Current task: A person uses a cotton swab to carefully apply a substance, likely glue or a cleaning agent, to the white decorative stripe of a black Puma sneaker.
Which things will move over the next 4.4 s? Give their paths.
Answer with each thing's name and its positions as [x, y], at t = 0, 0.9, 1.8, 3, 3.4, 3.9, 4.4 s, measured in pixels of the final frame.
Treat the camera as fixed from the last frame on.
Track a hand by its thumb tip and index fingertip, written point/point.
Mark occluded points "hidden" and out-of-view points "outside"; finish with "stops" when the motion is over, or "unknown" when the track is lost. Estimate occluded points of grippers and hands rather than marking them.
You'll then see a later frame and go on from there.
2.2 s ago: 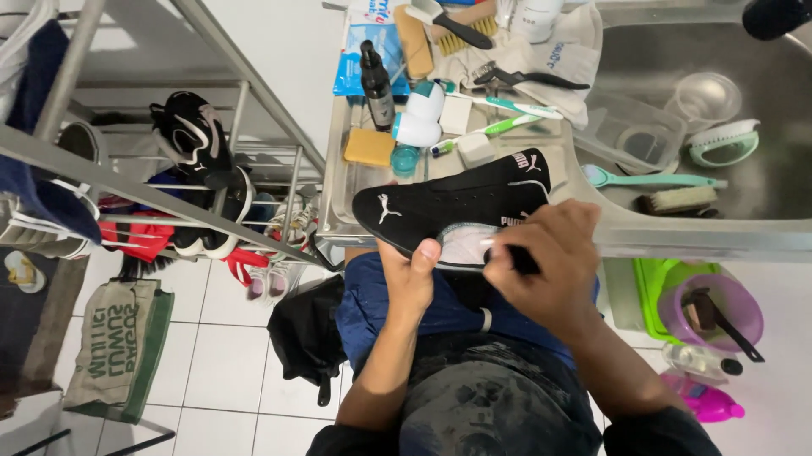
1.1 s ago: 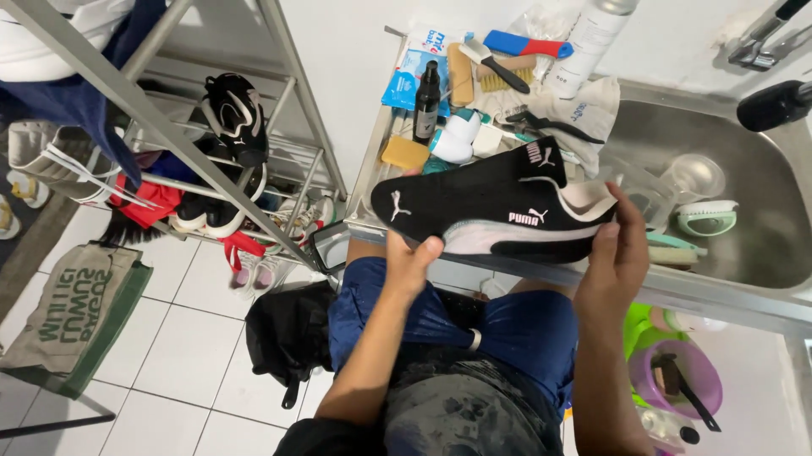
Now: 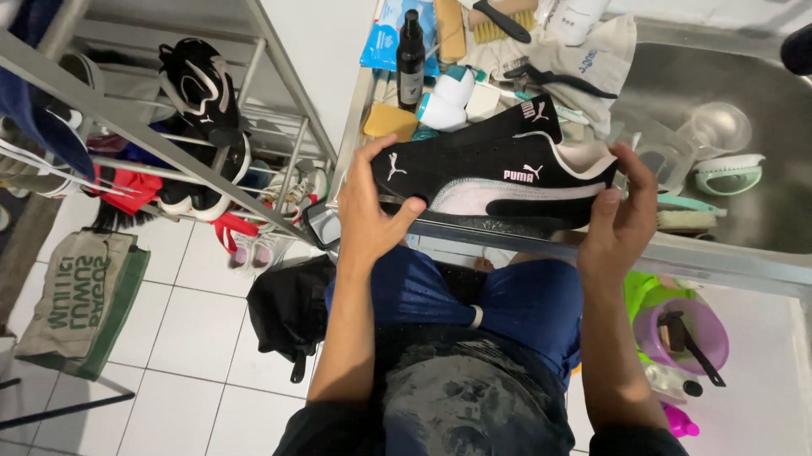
black Puma sneaker with white stripe: [492, 171] [495, 175] [494, 176] [483, 185] [480, 177] stops
left hand: [430, 202]/[389, 140] [413, 201]/[396, 149] [421, 187]/[395, 134] [426, 225]/[404, 151] [383, 120]/[378, 98] [395, 134]/[387, 116] [395, 131]/[393, 124]
right hand: [615, 192]/[627, 147] [614, 182]/[615, 152] [597, 189]/[615, 151] [629, 179]/[620, 147] [546, 102]/[545, 93] [525, 73]/[526, 71] [537, 31]/[533, 28]

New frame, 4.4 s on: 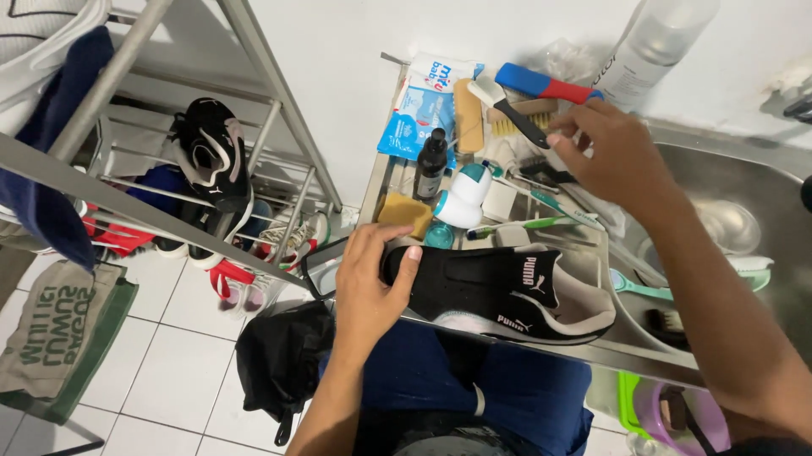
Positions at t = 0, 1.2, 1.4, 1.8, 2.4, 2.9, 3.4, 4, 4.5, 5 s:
small black spray bottle: [430, 165] [430, 165] [430, 165] [430, 165] [430, 165] [430, 165] [431, 152] [500, 391] [510, 432] [522, 446]
white cotton swab: hidden hidden hidden hidden hidden hidden hidden [590, 397] [570, 417] [576, 427]
left hand: [415, 249]/[412, 234] [370, 134]/[376, 136] [378, 129]/[386, 134] [382, 217]/[386, 203] [387, 219]/[394, 211] [391, 203]/[399, 196] [447, 171]/[447, 116] [533, 444]/[562, 379] outside/[584, 449] outside
right hand: [557, 140]/[553, 135] [556, 169]/[564, 171] [594, 89]/[603, 100] [586, 67]/[576, 69] [578, 65]/[575, 62] [592, 60]/[582, 54] [633, 37]/[618, 56] [599, 401]/[584, 388] [598, 420]/[575, 412] [603, 424]/[577, 421]

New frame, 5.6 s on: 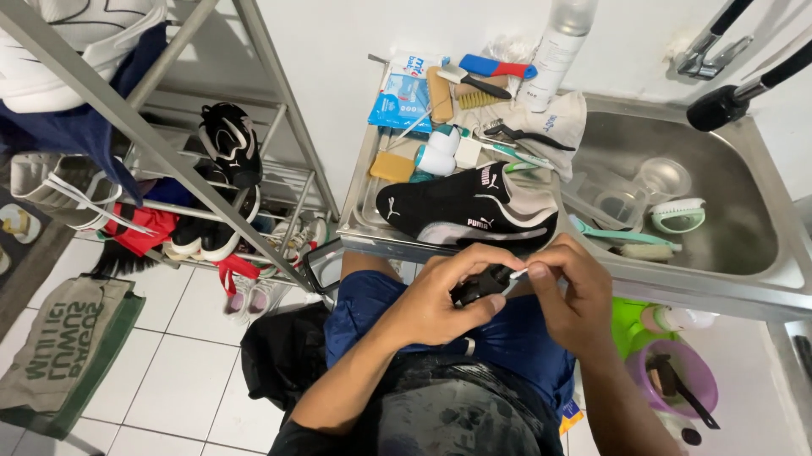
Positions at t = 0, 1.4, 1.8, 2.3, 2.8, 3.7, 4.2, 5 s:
black Puma sneaker with white stripe: [464, 206] [464, 206] [464, 206] [464, 206] [464, 206] [465, 205] [454, 259] [460, 379]
small black spray bottle: [480, 285] [399, 118] [411, 119] [409, 130] stops
white cotton swab: [519, 275] [499, 290] [523, 265] [510, 262] [497, 275] [586, 169] [547, 257] [468, 349]
left hand: [503, 295]/[521, 261] [419, 119]/[405, 103] [431, 124]/[421, 110] [390, 121]/[372, 86] [431, 255]/[425, 234] [350, 228]/[347, 203] [396, 200]/[388, 171] [468, 283]/[483, 259]
right hand: [534, 261]/[521, 268] [515, 291]/[509, 292] [536, 268]/[529, 277] [525, 267]/[519, 264] [518, 283]/[513, 272] [583, 183]/[586, 181] [548, 262]/[544, 276] [480, 345]/[473, 334]

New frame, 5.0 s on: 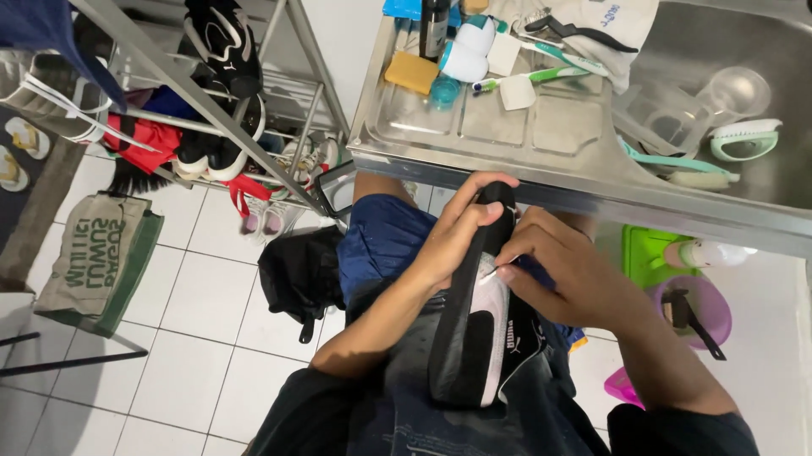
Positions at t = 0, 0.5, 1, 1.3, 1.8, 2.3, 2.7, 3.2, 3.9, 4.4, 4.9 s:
white cotton swab: [490, 274] [493, 280] [493, 277] [490, 283] [492, 282] [489, 285] [491, 284] [486, 289] [492, 279] [490, 286] [486, 290]
right hand: [503, 270]/[497, 258] [498, 283]/[504, 275] [498, 280]/[507, 267] [495, 283]/[507, 274] [498, 281]/[510, 273] [491, 280]/[507, 274] [491, 278]/[506, 273] [485, 283]/[499, 279] [498, 269]/[511, 264] [494, 283]/[506, 276] [494, 288]/[506, 286]

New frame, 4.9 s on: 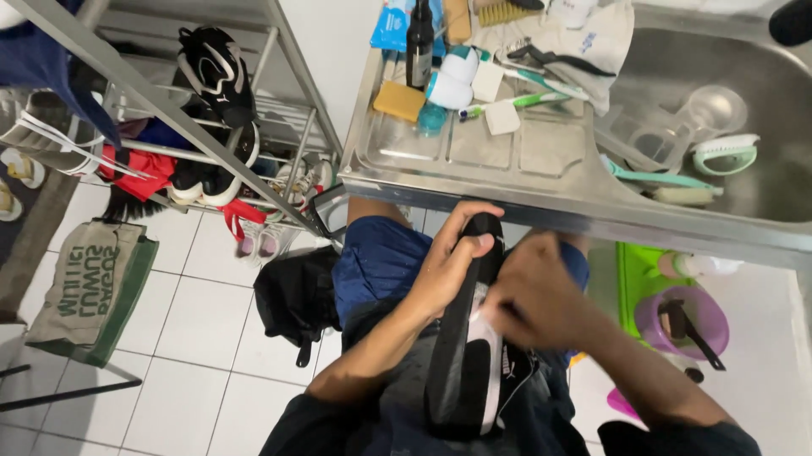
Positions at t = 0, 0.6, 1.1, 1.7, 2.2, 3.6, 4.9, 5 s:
right hand: [487, 312]/[499, 309] [490, 311]/[498, 301] [489, 303]/[501, 297] [495, 300]/[502, 292] [486, 308]/[494, 302] [489, 313]/[495, 303] [496, 317]/[490, 317] [498, 303]/[491, 304]

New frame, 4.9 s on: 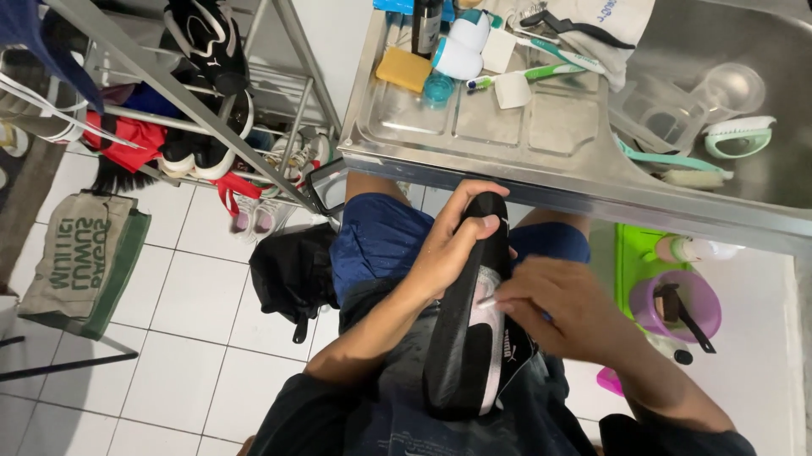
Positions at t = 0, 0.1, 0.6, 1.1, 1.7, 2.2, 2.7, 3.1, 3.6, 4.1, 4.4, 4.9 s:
black Puma sneaker with white stripe: [472, 310] [473, 311] [473, 307] [472, 310] [475, 312] [472, 313] [476, 313] [474, 311] [474, 315] [475, 314] [475, 311] [482, 275]
white cotton swab: [487, 301] [490, 294] [486, 293] [483, 302] [489, 297] [486, 297] [493, 288] [490, 286] [494, 292] [488, 301] [514, 282] [579, 261]
left hand: [502, 224]/[516, 194] [502, 223]/[515, 195] [501, 220]/[515, 190] [497, 220]/[509, 193] [503, 223]/[514, 194] [499, 224]/[511, 197] [505, 221]/[514, 193] [501, 219]/[513, 193] [502, 220]/[513, 193] [502, 221]/[514, 195] [502, 225]/[515, 195] [446, 173]/[453, 130]
right hand: [502, 300]/[494, 300] [505, 285]/[496, 286] [502, 289]/[498, 285] [497, 302]/[492, 292] [505, 300]/[503, 287] [496, 298]/[499, 286] [500, 282]/[505, 274] [500, 297]/[509, 284] [505, 297]/[504, 282] [499, 301]/[500, 293] [531, 277]/[530, 272] [594, 259]/[581, 245]

